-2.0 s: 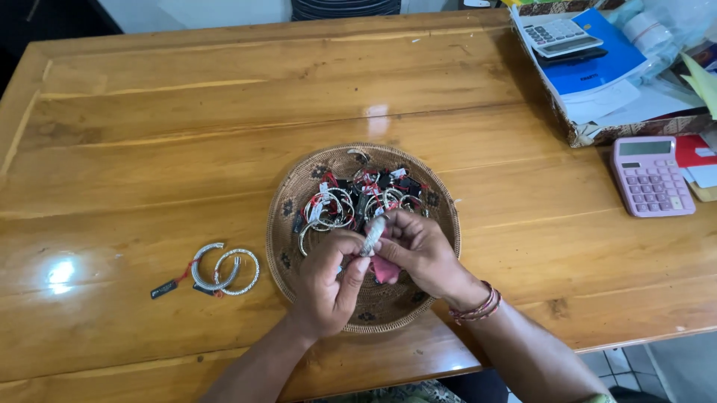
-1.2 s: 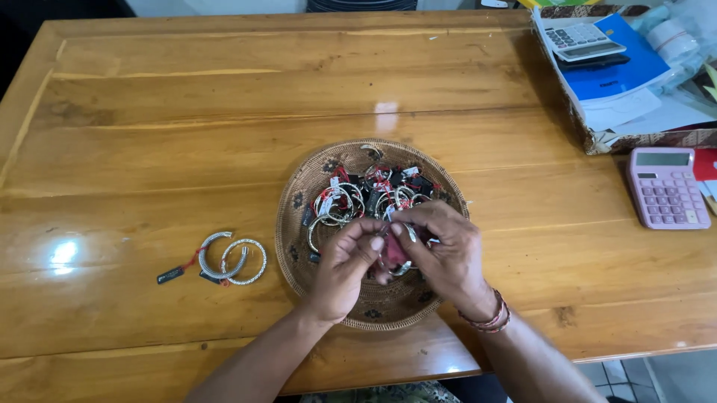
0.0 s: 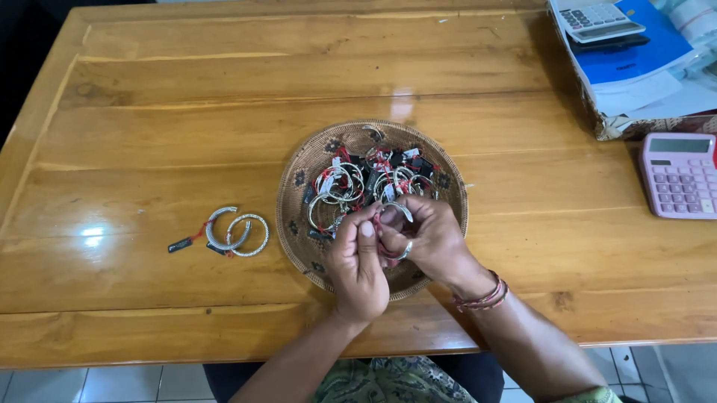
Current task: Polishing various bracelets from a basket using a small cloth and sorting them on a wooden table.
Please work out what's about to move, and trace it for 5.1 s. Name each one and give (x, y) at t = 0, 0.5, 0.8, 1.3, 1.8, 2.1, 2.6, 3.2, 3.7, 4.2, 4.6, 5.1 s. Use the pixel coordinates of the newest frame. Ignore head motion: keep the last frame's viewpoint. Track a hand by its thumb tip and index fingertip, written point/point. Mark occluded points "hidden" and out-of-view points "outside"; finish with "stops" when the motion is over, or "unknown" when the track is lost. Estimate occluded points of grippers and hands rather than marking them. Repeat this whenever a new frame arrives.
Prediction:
wide patterned silver cuff bracelet: (393, 231) (402, 232) (403, 237) (398, 249) (389, 247) (398, 244) (398, 241) (390, 234) (371, 238) (386, 249) stops
small pink polishing cloth: (382, 233) (387, 220) (384, 226) (383, 234) (383, 228) (383, 233) (382, 228) (391, 210) (374, 223) (367, 234) (370, 233) (379, 233)
left hand: (360, 222)/(378, 203) (384, 240)/(390, 227) (383, 242)/(391, 232) (391, 256)/(387, 251) (386, 260)/(388, 261) (387, 259)/(386, 253) (390, 262)/(384, 260) (405, 285)/(367, 239) (365, 269)/(369, 258) (376, 266)/(372, 255) (375, 271)/(374, 263) (373, 270)/(372, 267)
right hand: (376, 231)/(380, 220) (385, 219)/(383, 206) (383, 227)/(377, 213) (378, 237)/(384, 224) (378, 226)/(384, 231) (376, 237)/(378, 229) (380, 229)/(376, 236) (400, 206)/(405, 210) (376, 222)/(369, 220) (362, 248)/(359, 237) (361, 246)/(359, 238) (376, 238)/(391, 250)

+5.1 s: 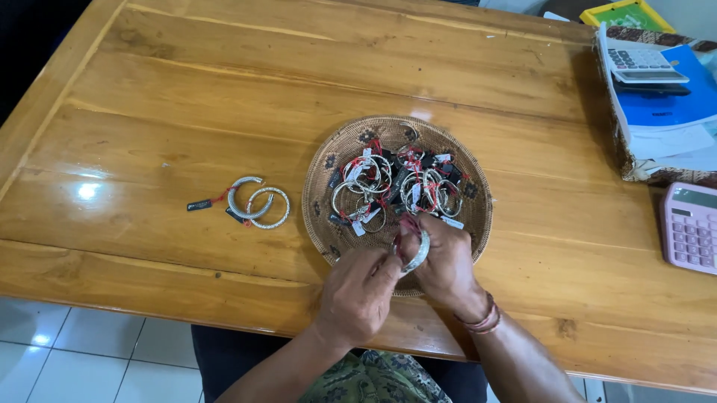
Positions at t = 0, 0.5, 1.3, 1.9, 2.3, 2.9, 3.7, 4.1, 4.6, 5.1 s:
wide patterned silver cuff bracelet: (416, 250) (414, 249) (406, 247) (387, 219) (389, 230) (425, 233) (380, 215) (422, 238) (428, 227) (426, 242)
small pink polishing cloth: (408, 228) (407, 230) (400, 233) (398, 250) (401, 251) (434, 228) (418, 235) (402, 233) (408, 218) (399, 228)
left hand: (399, 263)/(398, 261) (403, 266)/(400, 256) (395, 272)/(396, 263) (364, 226)/(372, 222) (382, 232)/(387, 236) (401, 231)/(417, 239) (382, 230)/(395, 246) (414, 240)/(419, 266) (407, 263)/(396, 242) (403, 263)/(405, 249)
right hand: (407, 232)/(415, 248) (407, 230)/(400, 244) (403, 229)/(399, 247) (393, 239)/(386, 246) (400, 248)/(399, 211) (432, 220)/(432, 208) (432, 232)/(427, 221) (409, 233)/(404, 231) (413, 222)/(410, 229) (404, 241)/(402, 243)

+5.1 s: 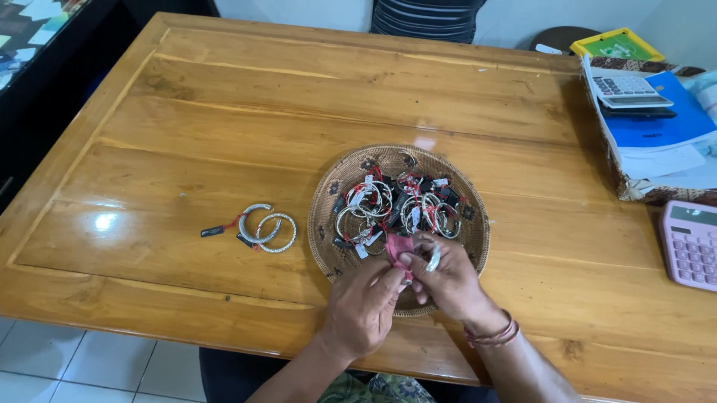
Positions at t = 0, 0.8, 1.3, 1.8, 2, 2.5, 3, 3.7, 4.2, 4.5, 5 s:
wide patterned silver cuff bracelet: (425, 261) (424, 239) (425, 223) (414, 233) (416, 239) (427, 222) (414, 224) (409, 213) (419, 238) (422, 233) (420, 225)
small pink polishing cloth: (399, 249) (407, 224) (409, 207) (409, 215) (403, 220) (429, 206) (417, 209) (418, 238) (420, 223) (418, 222) (430, 215)
left hand: (402, 280)/(404, 267) (403, 255)/(413, 243) (413, 243)/(407, 235) (406, 254)/(396, 250) (406, 251)/(401, 248) (420, 240)/(408, 240) (414, 238)/(391, 242) (405, 229)/(391, 238) (425, 255)/(400, 251) (424, 259)/(409, 242) (421, 251)/(409, 239)
right hand: (404, 261)/(403, 263) (408, 228)/(408, 250) (412, 216)/(412, 216) (416, 216)/(412, 226) (403, 233)/(402, 219) (431, 212)/(425, 210) (427, 219)/(424, 211) (411, 228)/(411, 232) (412, 224)/(416, 209) (421, 219)/(417, 215) (427, 217)/(427, 222)

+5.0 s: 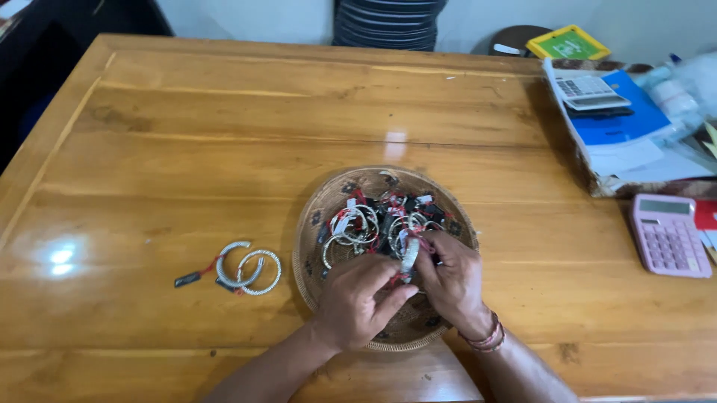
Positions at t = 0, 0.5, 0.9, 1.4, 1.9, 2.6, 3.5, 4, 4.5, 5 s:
wide patterned silver cuff bracelet: (410, 255) (386, 235) (410, 259) (412, 260) (400, 246) (381, 244) (402, 252) (392, 252) (390, 253) (387, 255)
small pink polishing cloth: (418, 241) (403, 269) (410, 248) (406, 245) (409, 236) (399, 264) (421, 236) (410, 252) (403, 259) (403, 253)
left hand: (416, 288)/(402, 274) (387, 263)/(385, 258) (403, 280)/(400, 272) (407, 286)/(399, 285) (397, 275)/(390, 282) (385, 266)/(391, 264) (398, 269)/(396, 267) (395, 269)/(394, 270) (392, 271)/(388, 274) (376, 258)/(382, 270)
right hand: (416, 244)/(415, 248) (403, 262)/(398, 256) (408, 255)/(394, 254) (411, 247)/(413, 253) (411, 242)/(404, 234) (398, 263)/(393, 261) (420, 240)/(422, 250) (414, 242)/(401, 256) (394, 265)/(390, 267) (407, 249)/(400, 259)

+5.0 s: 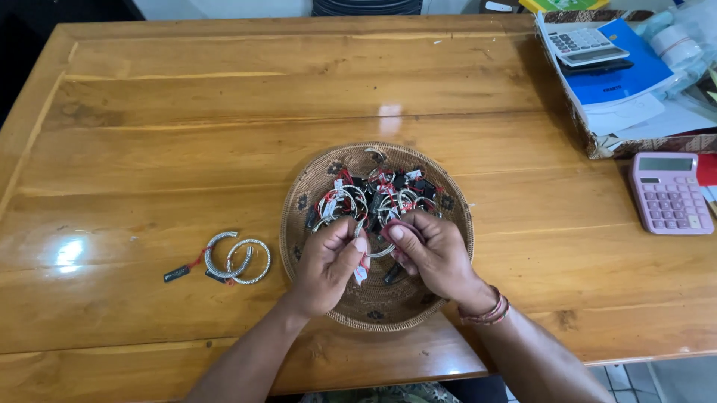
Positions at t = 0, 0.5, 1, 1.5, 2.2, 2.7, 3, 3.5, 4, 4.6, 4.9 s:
wide patterned silver cuff bracelet: (374, 235) (376, 220) (370, 213) (369, 219) (376, 231) (366, 223) (370, 224) (365, 220) (370, 223) (390, 239) (390, 242)
small pink polishing cloth: (391, 232) (402, 225) (415, 206) (402, 223) (411, 208) (403, 225) (406, 222) (406, 226) (404, 228) (393, 253) (394, 250)
left hand: (362, 239)/(369, 251) (378, 249)/(392, 247) (358, 229)/(372, 233) (364, 236)/(378, 248) (373, 248)/(382, 267) (359, 237)/(370, 254) (364, 241)/(373, 258) (360, 236)/(367, 255) (362, 240)/(370, 255) (364, 237)/(376, 253) (376, 250)/(379, 255)
right hand: (394, 228)/(389, 239) (411, 215)/(400, 237) (411, 222)/(401, 213) (397, 225)/(389, 227) (413, 222)/(400, 231) (396, 229)/(385, 233) (402, 226)/(388, 230) (395, 237)/(388, 233) (394, 237)/(386, 231) (381, 254)/(382, 249) (380, 255)/(384, 252)

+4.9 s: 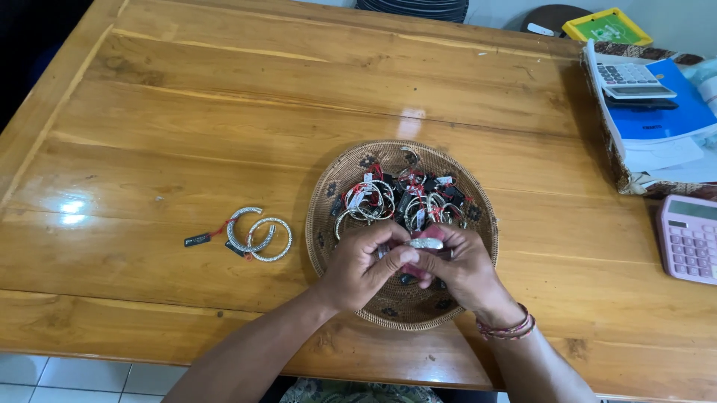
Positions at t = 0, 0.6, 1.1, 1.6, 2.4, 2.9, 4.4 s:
wide patterned silver cuff bracelet: (425, 243) (401, 220) (408, 223) (408, 223) (402, 220) (415, 228) (430, 241)
small pink polishing cloth: (423, 252) (413, 231) hidden hidden (418, 245) (422, 255) (421, 272)
left hand: (415, 249)/(414, 254) (400, 243)/(394, 244) (402, 246)/(396, 241) (401, 244)/(396, 238) (398, 238)/(392, 235) (412, 252)/(409, 242) (428, 263)/(427, 263)
right hand: (410, 255)/(412, 253) (414, 239)/(421, 235) (408, 254)/(406, 243) (409, 251)/(409, 243) (427, 241)/(428, 239) (420, 237)/(433, 230) (416, 240)/(411, 236)

